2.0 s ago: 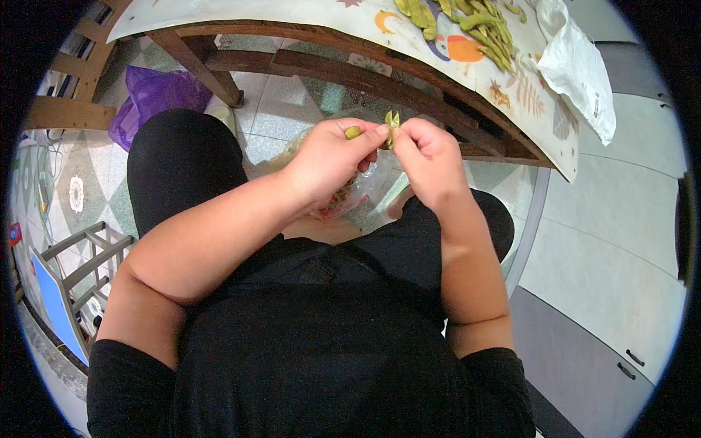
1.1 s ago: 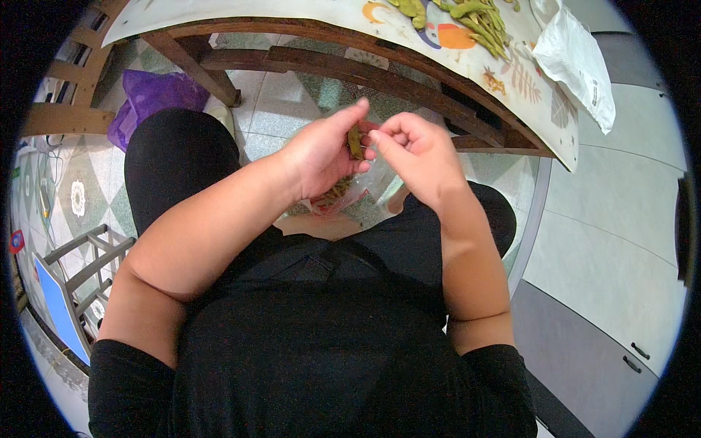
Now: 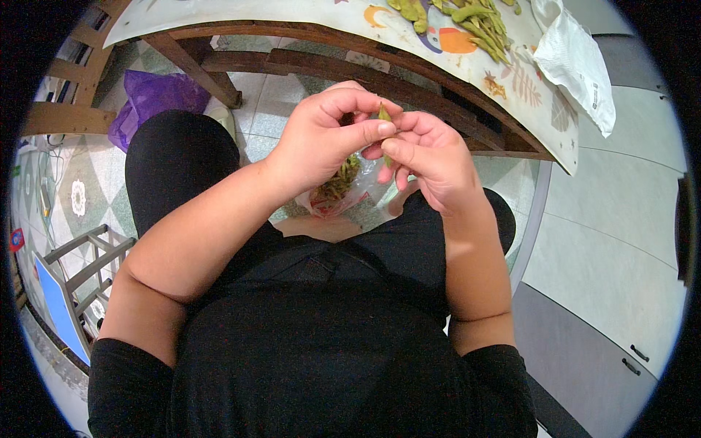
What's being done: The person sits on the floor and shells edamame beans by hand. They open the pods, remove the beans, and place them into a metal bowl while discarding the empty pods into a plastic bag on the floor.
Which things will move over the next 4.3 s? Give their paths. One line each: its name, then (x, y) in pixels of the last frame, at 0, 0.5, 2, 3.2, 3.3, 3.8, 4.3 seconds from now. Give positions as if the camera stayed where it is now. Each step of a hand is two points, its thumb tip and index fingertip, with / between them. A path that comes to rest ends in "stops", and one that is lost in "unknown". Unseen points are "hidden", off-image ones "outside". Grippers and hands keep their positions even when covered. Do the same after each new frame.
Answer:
green edamame pod: (386, 134) (386, 147) (386, 112) (359, 107) (362, 105) (363, 106) (379, 107)
left hand: (385, 130)/(393, 115) (383, 131)/(388, 123) (379, 117)/(382, 119) (363, 111)/(376, 106) (363, 113)/(377, 110) (363, 114)/(379, 108) (373, 114)/(379, 115)
right hand: (388, 138)/(381, 134) (392, 132)/(375, 142) (393, 108)/(390, 109) (371, 123)/(377, 116) (374, 119)/(380, 114) (373, 118)/(377, 114) (395, 102)/(390, 111)

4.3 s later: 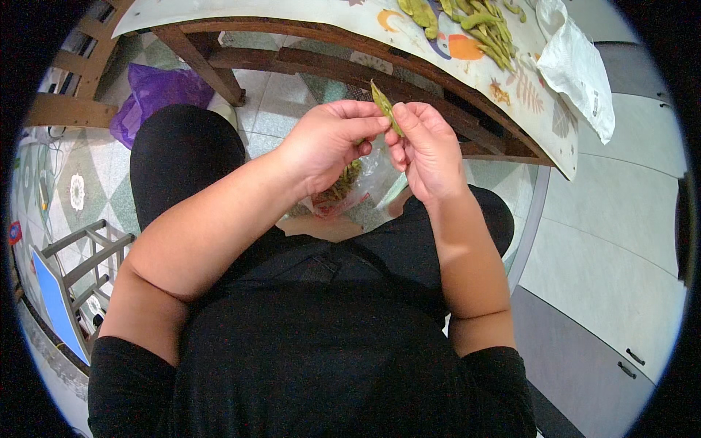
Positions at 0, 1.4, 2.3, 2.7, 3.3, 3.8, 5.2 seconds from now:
green edamame pod: (387, 109) (377, 104) (375, 136) hidden hidden hidden hidden
handful of shelled edamame beans: hidden (358, 141) (315, 128) (296, 137) (304, 127) hidden hidden
left hand: (380, 116)/(386, 117) (372, 110)/(379, 110) (332, 89)/(339, 104) (304, 105)/(317, 121) (313, 98)/(322, 113) (324, 120)/(331, 124) (352, 101)/(364, 109)
right hand: (403, 104)/(397, 113) (393, 111)/(380, 130) (375, 162)/(382, 158) (335, 196)/(337, 196) (332, 197)/(334, 199) (341, 154)/(340, 159) (466, 78)/(468, 67)

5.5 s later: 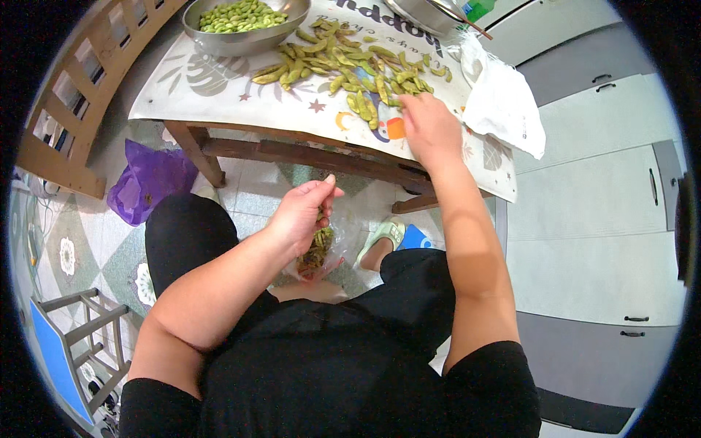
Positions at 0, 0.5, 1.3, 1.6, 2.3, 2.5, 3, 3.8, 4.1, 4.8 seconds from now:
green edamame pod: (399, 103) (357, 185) (360, 216) (358, 216) (353, 199) (351, 197) (346, 184) (356, 188) (351, 182) (343, 182)
handful of shelled edamame beans: hidden (317, 193) (333, 200) (331, 198) (337, 206) (338, 206) (336, 206) (328, 196) (325, 191) (337, 206)
left hand: (330, 181)/(338, 192) (347, 190)/(352, 173) (357, 204)/(356, 203) (353, 199)/(352, 199) (343, 181)/(343, 186) (337, 179)/(342, 183) (340, 186)/(348, 180) (350, 188)/(350, 190) (346, 186)/(344, 186) (340, 184)/(345, 188)
right hand: (413, 114)/(410, 99) (374, 195)/(372, 186) (362, 208)/(363, 220) (362, 205)/(361, 216) (354, 193)/(353, 203) (354, 189)/(351, 199) (347, 191)/(352, 192) (362, 183)/(359, 185) (357, 187)/(358, 192) (348, 191)/(351, 196)

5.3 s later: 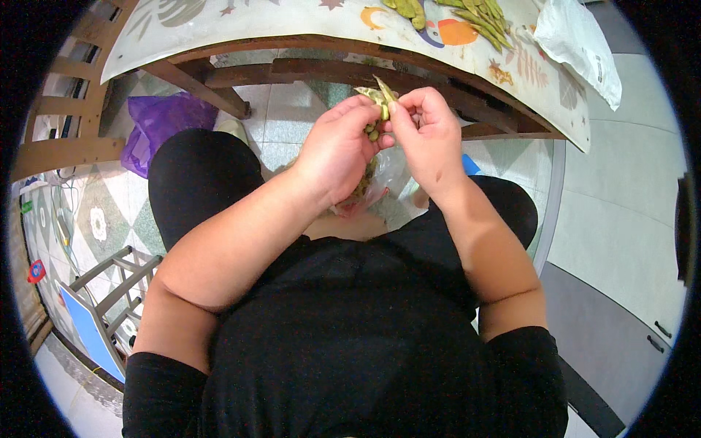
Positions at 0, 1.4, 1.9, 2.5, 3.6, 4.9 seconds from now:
green edamame pod: (382, 97) (392, 101) (380, 101) (372, 105) (404, 109) hidden
handful of shelled edamame beans: (371, 131) (358, 117) (360, 140) (359, 136) (357, 128) hidden
left hand: (378, 102)/(387, 103) (393, 115)/(388, 116) (379, 107)/(377, 113) (376, 113)/(375, 115) (369, 97)/(375, 105) (390, 98)/(396, 102)
right hand: (390, 108)/(394, 107) (403, 113)/(397, 120) (403, 107)/(390, 103) (384, 138)/(397, 135) (406, 132)/(420, 142) (488, 26)/(500, 18)

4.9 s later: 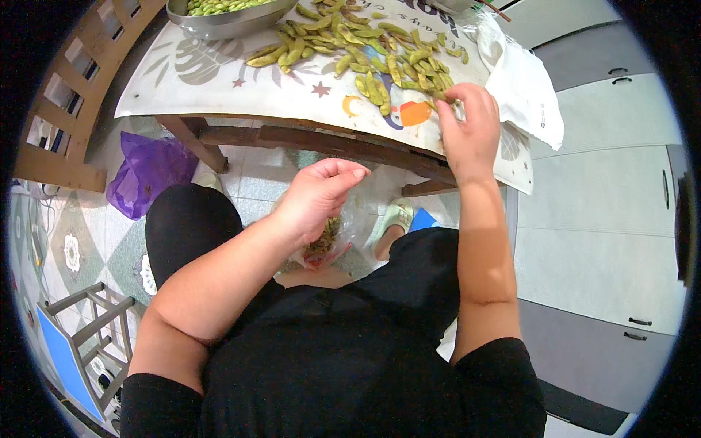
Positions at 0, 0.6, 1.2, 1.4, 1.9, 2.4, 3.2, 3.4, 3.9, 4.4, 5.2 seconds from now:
brown-tipped edamame pod: (445, 97) (373, 180) (366, 183) (364, 182) (360, 191) (369, 199) (361, 193) (356, 186) (356, 187) (362, 189) (362, 186)
handful of shelled edamame beans: hidden (335, 180) (335, 187) (334, 186) hidden hidden (338, 194) (339, 197) (344, 216) (342, 207) (345, 213)
left hand: (361, 171)/(365, 174) (367, 181)/(367, 174) (362, 190)/(365, 187) (362, 186)/(365, 184) (357, 182)/(364, 193) (365, 188)/(373, 190) (360, 181)/(362, 186) (360, 188)/(356, 194) (354, 195)/(357, 189) (362, 190)/(357, 195) (366, 197)/(360, 205)
right hand: (441, 107)/(451, 100) (368, 197)/(374, 184) (374, 196)/(362, 210) (370, 197)/(359, 213) (361, 209)/(366, 221) (379, 196)/(365, 213) (368, 196)/(366, 208) (364, 197)/(367, 205) (362, 194)/(362, 203) (371, 186)/(366, 198) (366, 189)/(359, 195)

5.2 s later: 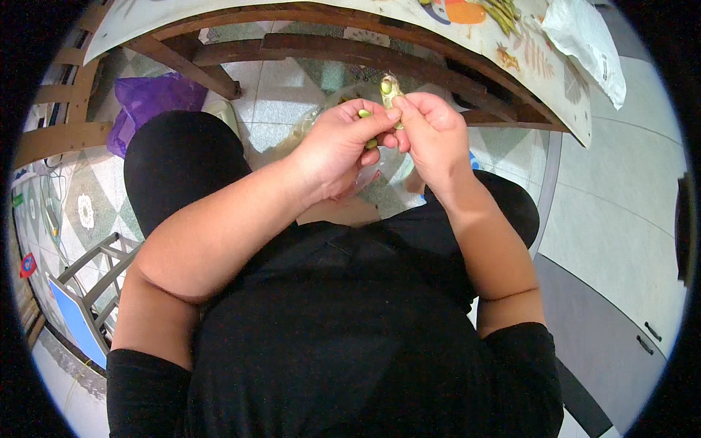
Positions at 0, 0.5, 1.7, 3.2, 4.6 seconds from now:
green edamame pod: hidden hidden (504, 18) (385, 94) (383, 87)
handful of shelled edamame beans: (368, 130) (365, 135) hidden (345, 124) (351, 128)
left hand: (396, 111)/(388, 122) (381, 102)/(389, 103) (366, 72)/(380, 70) (370, 80)/(370, 82) (373, 84)/(375, 93)
right hand: (396, 101)/(387, 109) (401, 100)/(399, 99) (504, 28)/(509, 26) (395, 92)/(384, 99) (393, 93)/(397, 78)

